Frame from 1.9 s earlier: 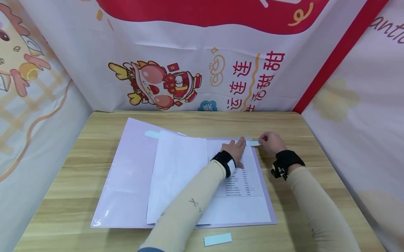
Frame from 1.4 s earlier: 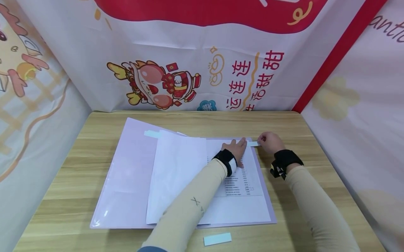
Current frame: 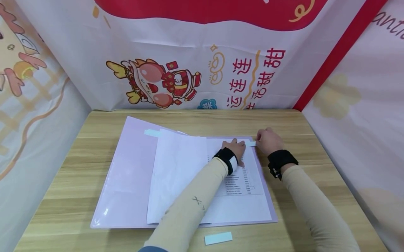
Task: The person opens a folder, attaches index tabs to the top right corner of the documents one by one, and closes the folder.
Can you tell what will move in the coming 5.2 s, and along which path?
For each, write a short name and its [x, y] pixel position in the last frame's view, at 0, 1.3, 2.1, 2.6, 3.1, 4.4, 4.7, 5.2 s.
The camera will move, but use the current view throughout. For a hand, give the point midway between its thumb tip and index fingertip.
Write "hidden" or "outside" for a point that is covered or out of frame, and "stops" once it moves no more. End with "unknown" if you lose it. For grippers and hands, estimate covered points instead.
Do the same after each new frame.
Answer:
light blue index tab: [252, 143] hidden hidden hidden hidden hidden hidden [266, 126]
left hand: [241, 156] [240, 157] [240, 157] [240, 157] [239, 159] [232, 147] [220, 144] [174, 156]
right hand: [254, 142] [246, 142] [246, 146] [251, 145] [252, 145] [249, 139] [247, 139] [223, 163]

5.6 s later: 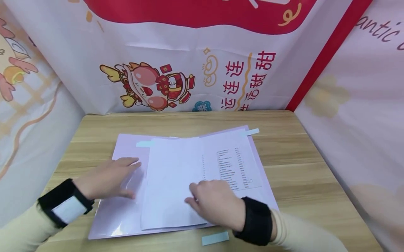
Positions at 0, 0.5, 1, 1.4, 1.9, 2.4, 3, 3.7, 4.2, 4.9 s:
stack of printed pages: [174, 182] [175, 180] [175, 180] [174, 180] [174, 180] [174, 176] [177, 169] [201, 165] [223, 169] [229, 174]
left hand: [137, 180] [124, 201] [126, 205] stops
right hand: [188, 199] [150, 228] [144, 232] [143, 230] [147, 229] [149, 224] [164, 215] [221, 200] [253, 204] [265, 207]

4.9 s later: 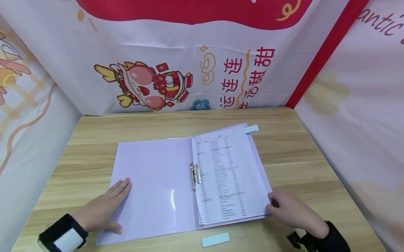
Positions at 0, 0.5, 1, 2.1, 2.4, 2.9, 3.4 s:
right hand: [266, 208] [264, 213] [264, 213] [266, 209] [262, 196] [219, 171] [193, 173]

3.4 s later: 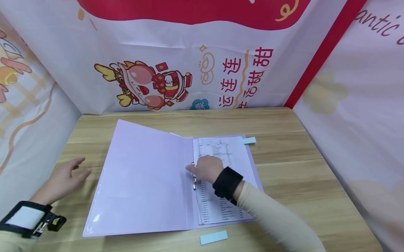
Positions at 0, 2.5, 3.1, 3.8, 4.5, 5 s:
lavender folder: [183, 181] hidden [189, 166] [206, 162] [213, 167] [212, 170]
right hand: [192, 172] [183, 165] [185, 163] [225, 142] [237, 159] [237, 166]

